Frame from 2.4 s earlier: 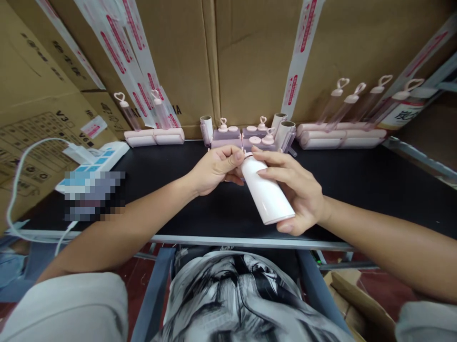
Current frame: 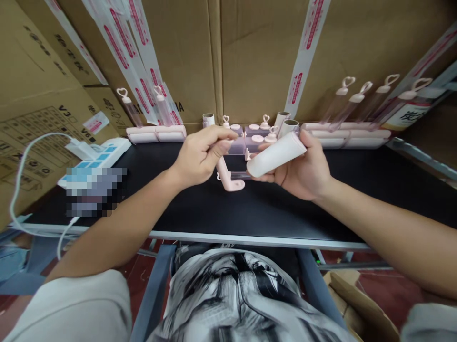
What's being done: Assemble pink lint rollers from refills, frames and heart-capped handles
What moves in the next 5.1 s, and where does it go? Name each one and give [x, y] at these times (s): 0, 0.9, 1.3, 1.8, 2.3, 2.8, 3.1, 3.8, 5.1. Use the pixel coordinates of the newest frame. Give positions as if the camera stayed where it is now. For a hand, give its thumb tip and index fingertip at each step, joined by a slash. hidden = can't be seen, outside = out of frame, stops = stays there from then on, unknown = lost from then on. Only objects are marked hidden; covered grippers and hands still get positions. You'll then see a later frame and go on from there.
white lint refill roll: [276, 155] [258, 182] [261, 183] [258, 182] [261, 188] [262, 192] [270, 172] [270, 173] [262, 162]
pink roller frame: [226, 175] [234, 189] [237, 190] [237, 190] [241, 171] [244, 181] [250, 169] [253, 168] [240, 159]
left hand: [233, 143]/[235, 141] [258, 158]/[250, 157] [260, 160]/[252, 159] [258, 153]/[247, 157] [267, 180]/[247, 176] [265, 198]/[247, 183] [262, 191]/[252, 169] [248, 183]/[249, 178] [251, 168]/[242, 153]
right hand: [301, 126]/[261, 148] [271, 147]/[237, 176] [269, 148]/[241, 172] [266, 146]/[236, 174] [259, 169]/[256, 190] [255, 186]/[247, 187] [254, 189]/[256, 158] [250, 196]/[255, 150] [255, 176]/[256, 153]

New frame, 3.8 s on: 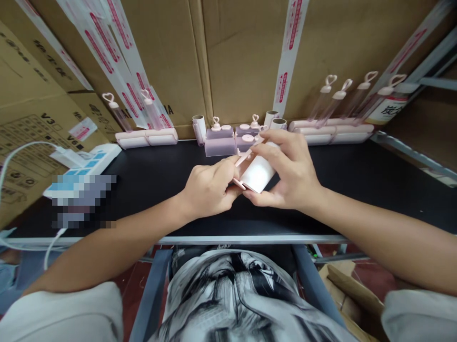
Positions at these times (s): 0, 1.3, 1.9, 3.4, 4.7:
white lint refill roll: [258, 173] [251, 162] [274, 138] [284, 142] [273, 151]
pink roller frame: [241, 169] [230, 161] [256, 142] [267, 147] [257, 158]
clear handle with heart cap: hidden hidden [240, 176] [241, 160] [237, 165]
left hand: [238, 184]/[238, 179] [239, 168]/[231, 155] [233, 174]/[234, 169] [228, 161]/[233, 159] [231, 161]/[229, 172]
right hand: [240, 196]/[243, 151] [245, 176]/[245, 154] [264, 147]/[266, 146] [273, 148]/[268, 146] [254, 163]/[261, 152]

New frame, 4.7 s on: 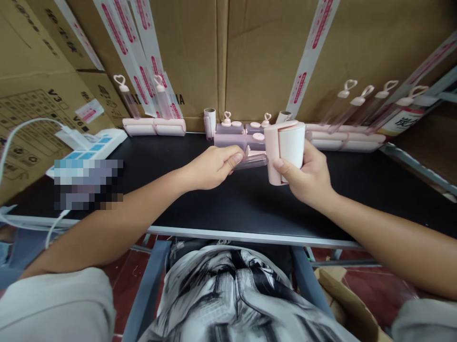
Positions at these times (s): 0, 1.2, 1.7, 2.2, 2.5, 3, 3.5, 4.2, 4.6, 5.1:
white lint refill roll: [292, 149] [193, 7] [198, 79] [235, 105] [250, 127] [245, 125] [245, 126] [240, 130] [251, 167] hidden
pink roller frame: [273, 155] [201, 51] [199, 103] [224, 125] [237, 142] [234, 138] [234, 140] [231, 142] [237, 165] [230, 180]
clear handle with heart cap: [250, 161] [201, 94] [203, 129] [210, 142] hidden hidden hidden hidden [224, 162] [219, 171]
translucent purple roller cover: [229, 140] [229, 140] [227, 139] [245, 121] [274, 90] [255, 110] [250, 117] [240, 129] [251, 166] [243, 181]
left hand: [246, 155]/[240, 168] [199, 101]/[205, 112] [220, 133]/[212, 125] [224, 127]/[219, 140] [239, 140]/[228, 155] [240, 137]/[227, 152] [241, 138]/[226, 153] [240, 141]/[226, 157] [240, 169]/[228, 175] [228, 180]/[222, 182]
right hand: [272, 160]/[277, 150] [254, 165]/[248, 154] [229, 147]/[224, 135] [230, 118]/[234, 100] [276, 91]/[281, 75] [255, 112]/[258, 93] [252, 114]/[249, 97] [236, 143]/[235, 102] [240, 164]/[225, 125] [238, 207]/[214, 154]

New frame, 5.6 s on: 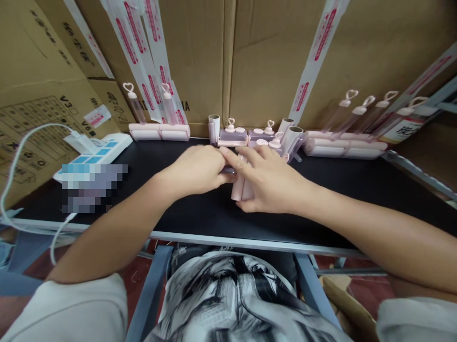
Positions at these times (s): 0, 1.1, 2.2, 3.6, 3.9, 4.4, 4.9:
pink roller frame: [237, 186] hidden [377, 152] stops
clear handle with heart cap: [228, 172] hidden [406, 130] stops
translucent purple roller cover: [248, 188] hidden [376, 161] stops
clear purple handle tube: hidden hidden hidden [251, 154] [252, 166] [251, 169] [245, 171]
pink heart cap: [276, 141] [276, 141] [276, 141] [278, 148] [277, 162] [273, 168] [262, 171]
left hand: [233, 173]/[229, 170] [233, 140]/[230, 148] [237, 147]/[232, 154] [252, 164]/[242, 160] [253, 174]/[247, 170] [254, 177]/[246, 175] [247, 177]/[239, 176]

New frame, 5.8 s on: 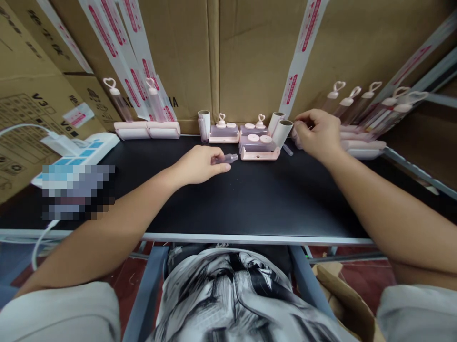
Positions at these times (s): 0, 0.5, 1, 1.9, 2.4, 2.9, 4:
clear purple handle tube: [226, 159] [223, 173] [224, 173] hidden hidden hidden [218, 174]
white lint refill roll: [282, 133] [282, 133] [282, 133] [243, 161] [233, 153] [232, 156] [222, 148]
left hand: [230, 167]/[221, 166] [225, 180]/[223, 171] [227, 178]/[224, 167] [245, 173]/[252, 140] [234, 167]/[240, 143] [236, 170]/[240, 146] [233, 144]/[221, 127]
right hand: [296, 123]/[293, 123] [265, 147]/[260, 138] [267, 145]/[262, 135] [262, 137]/[260, 148] [263, 141]/[262, 131] [262, 142]/[263, 136] [252, 149]/[248, 134]

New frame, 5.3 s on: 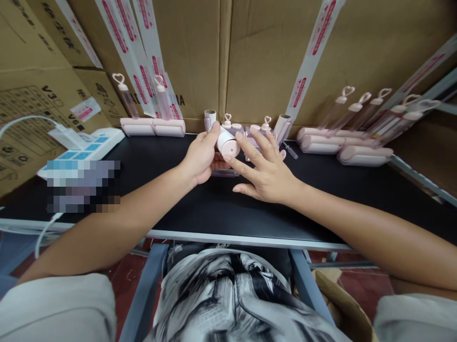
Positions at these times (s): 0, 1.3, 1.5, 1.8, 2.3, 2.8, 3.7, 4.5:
white lint refill roll: [226, 143] [220, 136] [219, 134] [231, 144] [244, 158] [245, 161] [246, 172] [247, 170]
pink roller frame: hidden [260, 159] [261, 154] [271, 173] [260, 176] [259, 176] [260, 181] [260, 171]
left hand: [218, 112]/[227, 133] [227, 130]/[216, 115] [225, 127]/[214, 115] [240, 133]/[228, 127] [259, 157]/[246, 135] [258, 166]/[249, 135] [246, 186]/[267, 159] [238, 175]/[265, 160]
right hand: [229, 191]/[218, 160] [277, 164]/[277, 161] [275, 151]/[279, 150] [276, 135]/[275, 148] [261, 143]/[265, 157] [260, 144]/[263, 157] [260, 165]/[260, 174] [254, 176]/[260, 171]

